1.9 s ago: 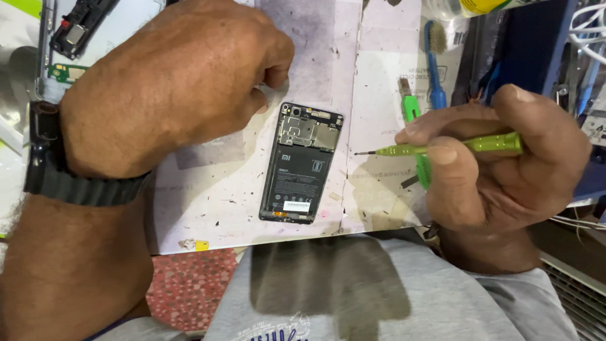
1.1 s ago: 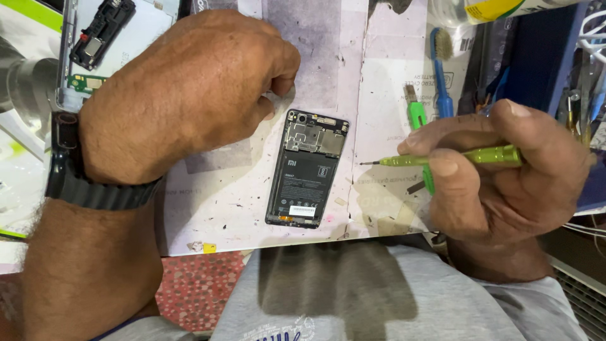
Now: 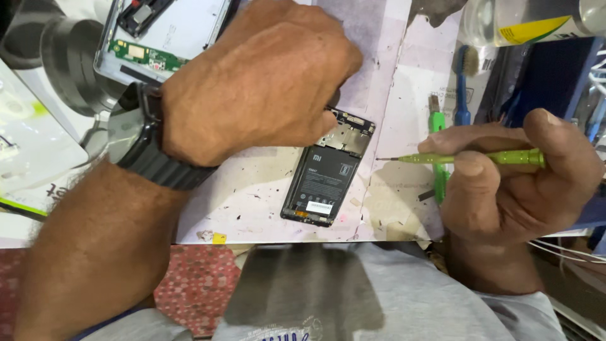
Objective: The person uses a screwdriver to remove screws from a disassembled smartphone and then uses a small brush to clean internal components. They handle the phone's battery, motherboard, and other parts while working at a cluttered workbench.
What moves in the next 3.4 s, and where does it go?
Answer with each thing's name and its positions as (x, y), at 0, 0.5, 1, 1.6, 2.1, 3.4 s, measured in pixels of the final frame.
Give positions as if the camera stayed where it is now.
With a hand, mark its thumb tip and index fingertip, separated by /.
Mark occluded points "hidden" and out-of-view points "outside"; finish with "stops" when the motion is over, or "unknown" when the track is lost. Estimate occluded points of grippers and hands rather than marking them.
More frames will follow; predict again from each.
yellow-green precision screwdriver: (464, 158) (451, 154) (443, 156) (420, 152) (426, 138) (436, 73)
left hand: (325, 107)/(326, 79) (320, 102)/(326, 85) (319, 94)/(319, 85) (325, 66)/(330, 60) outside (331, 54)/(328, 47)
right hand: (476, 162)/(550, 120) (465, 153)/(537, 122) (458, 154)/(525, 124) (439, 153)/(485, 125) (448, 139)/(487, 120) (456, 77)/(496, 63)

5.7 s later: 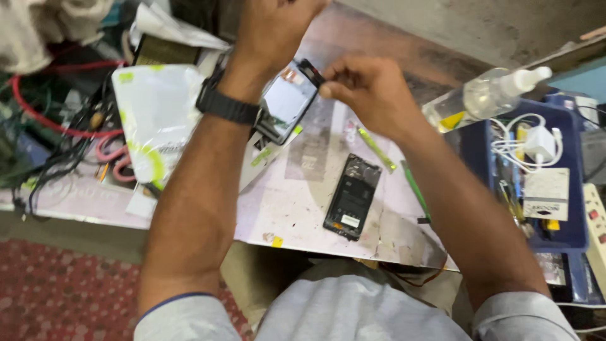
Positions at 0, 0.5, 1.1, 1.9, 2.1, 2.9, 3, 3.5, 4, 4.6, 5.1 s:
black phone speaker module: (312, 73) (413, 143) (403, 154) (410, 163) (421, 166) (416, 154) (414, 154) (412, 151) (412, 155) stops
green utility knife: (415, 188) hidden hidden (434, 198) (445, 197) (496, 218) (493, 207) (491, 185) (479, 202) stops
left hand: (311, 4)/(313, 3) (402, 158)/(417, 142) (403, 166)/(414, 152) (401, 174)/(414, 159) (411, 177)/(424, 162) (409, 164)/(418, 150) (407, 165)/(415, 151) (408, 161)/(414, 148) (408, 166)/(418, 153) stops
right hand: (324, 92)/(325, 82) (415, 167)/(415, 154) (408, 173)/(409, 165) (432, 209)/(436, 193) (438, 199)/(443, 185) (464, 205)/(466, 189) (465, 201)/(469, 180) (472, 184)/(464, 163) (438, 189)/(448, 175) stops

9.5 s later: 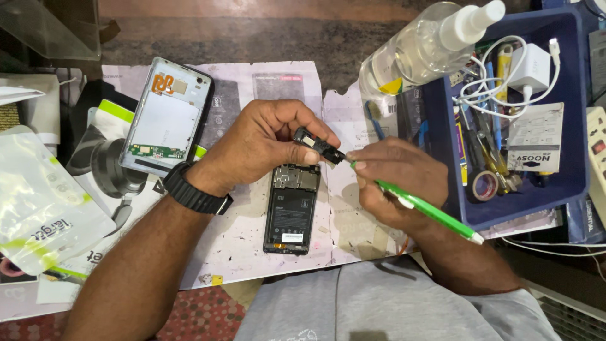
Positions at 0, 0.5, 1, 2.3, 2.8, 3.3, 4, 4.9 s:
black phone speaker module: (319, 146) (319, 143) (320, 145) (321, 145) (318, 144) (320, 143) (326, 135) (325, 142)
green utility knife: (412, 199) (411, 197) (411, 201) (410, 200) (410, 197) (408, 198) (427, 204) (422, 204)
left hand: (320, 161)/(328, 141) (320, 160)/(328, 140) (320, 159)/(327, 140) (319, 159)/(327, 140) (318, 159)/(326, 140) (319, 159)/(326, 140) (322, 146)/(329, 128) (323, 154)/(333, 139)
right hand: (363, 178)/(361, 166) (363, 175)/(362, 164) (362, 175)/(361, 163) (360, 173)/(358, 163) (362, 176)/(361, 164) (360, 173)/(360, 163) (375, 171)/(379, 162) (369, 175)/(372, 166)

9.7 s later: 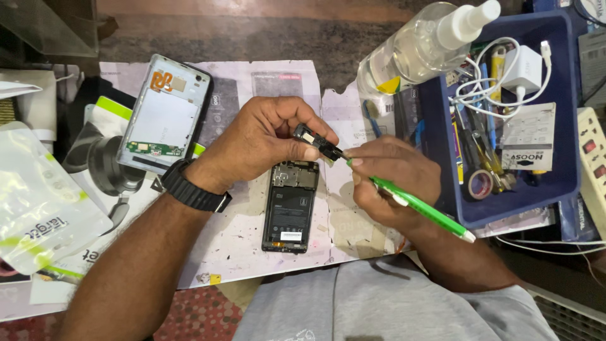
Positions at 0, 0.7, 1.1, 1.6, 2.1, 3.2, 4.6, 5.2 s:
black phone speaker module: (317, 143) (318, 142) (318, 141) (318, 143) (317, 143) (325, 158) (320, 157) (319, 154)
left hand: (319, 158)/(326, 140) (319, 157)/(326, 138) (319, 156)/(325, 139) (319, 158)/(326, 139) (319, 157)/(326, 139) (322, 171)/(333, 154) stops
right hand: (358, 169)/(358, 159) (360, 170)/(358, 160) (359, 173)/(357, 160) (359, 174)/(357, 161) (359, 171)/(357, 161) (356, 177)/(365, 168) (344, 178)/(354, 169) (346, 181)/(353, 170)

